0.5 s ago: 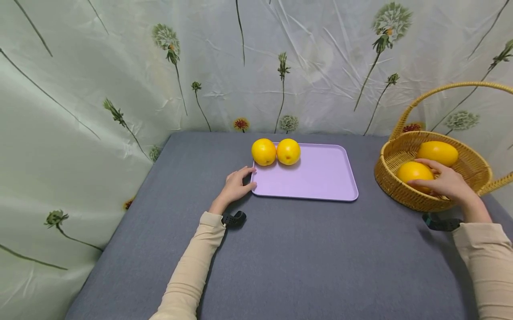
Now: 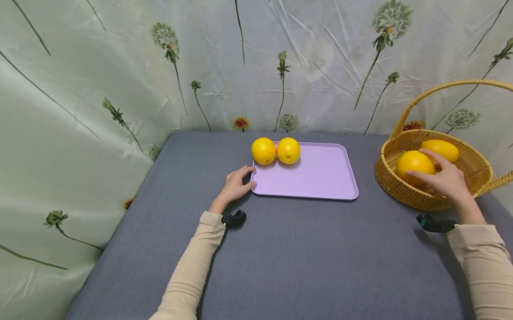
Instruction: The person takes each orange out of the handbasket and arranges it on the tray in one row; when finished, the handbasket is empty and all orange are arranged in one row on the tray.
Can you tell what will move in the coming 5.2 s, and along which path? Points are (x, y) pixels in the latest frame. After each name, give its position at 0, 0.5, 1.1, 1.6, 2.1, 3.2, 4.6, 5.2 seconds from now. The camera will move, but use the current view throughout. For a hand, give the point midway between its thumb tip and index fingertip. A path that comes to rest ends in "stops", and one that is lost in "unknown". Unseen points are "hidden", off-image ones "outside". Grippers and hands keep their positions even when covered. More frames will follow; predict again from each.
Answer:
orange: (415, 167) (410, 161) (403, 153) (391, 150) (375, 149) (334, 154) (313, 155) (314, 155)
right hand: (416, 160) (413, 153) (408, 146) (395, 145) (379, 145) (335, 146) (316, 150) (316, 149)

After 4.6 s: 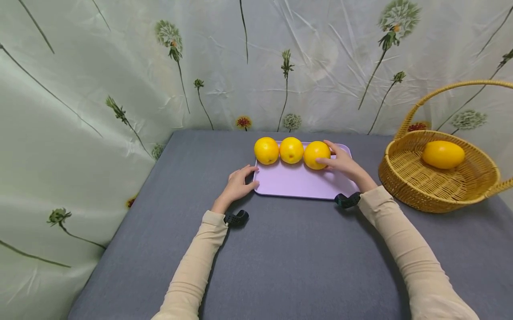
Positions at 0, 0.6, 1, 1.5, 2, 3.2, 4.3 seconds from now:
right hand: (319, 150) (320, 149) (319, 148) (320, 148) (325, 147) (362, 135) (416, 128)

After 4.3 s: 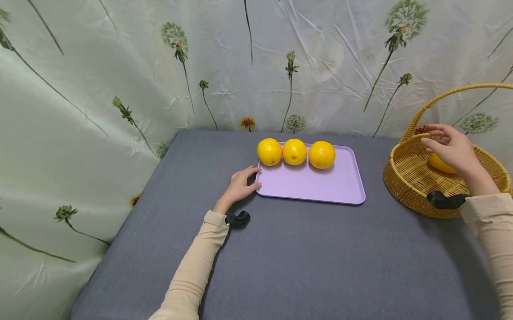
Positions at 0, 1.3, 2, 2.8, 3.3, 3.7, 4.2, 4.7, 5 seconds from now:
orange: (445, 161) (448, 158) (442, 162) (436, 165) (437, 163) (436, 161) (434, 160) (431, 159) (429, 157)
right hand: (422, 131) (457, 142) (447, 155) (433, 158) (437, 154) (436, 151) (433, 150) stops

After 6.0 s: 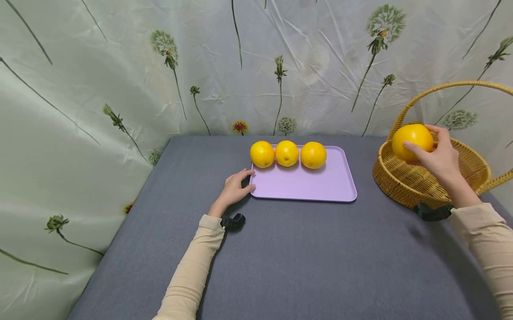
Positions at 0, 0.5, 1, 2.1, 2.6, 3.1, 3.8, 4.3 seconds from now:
orange: (412, 142) (402, 142) (392, 143) (357, 152) (347, 156) (342, 157) (339, 158) hidden
right hand: (415, 134) (407, 134) (394, 135) (359, 144) (347, 148) (340, 149) (337, 152) unknown

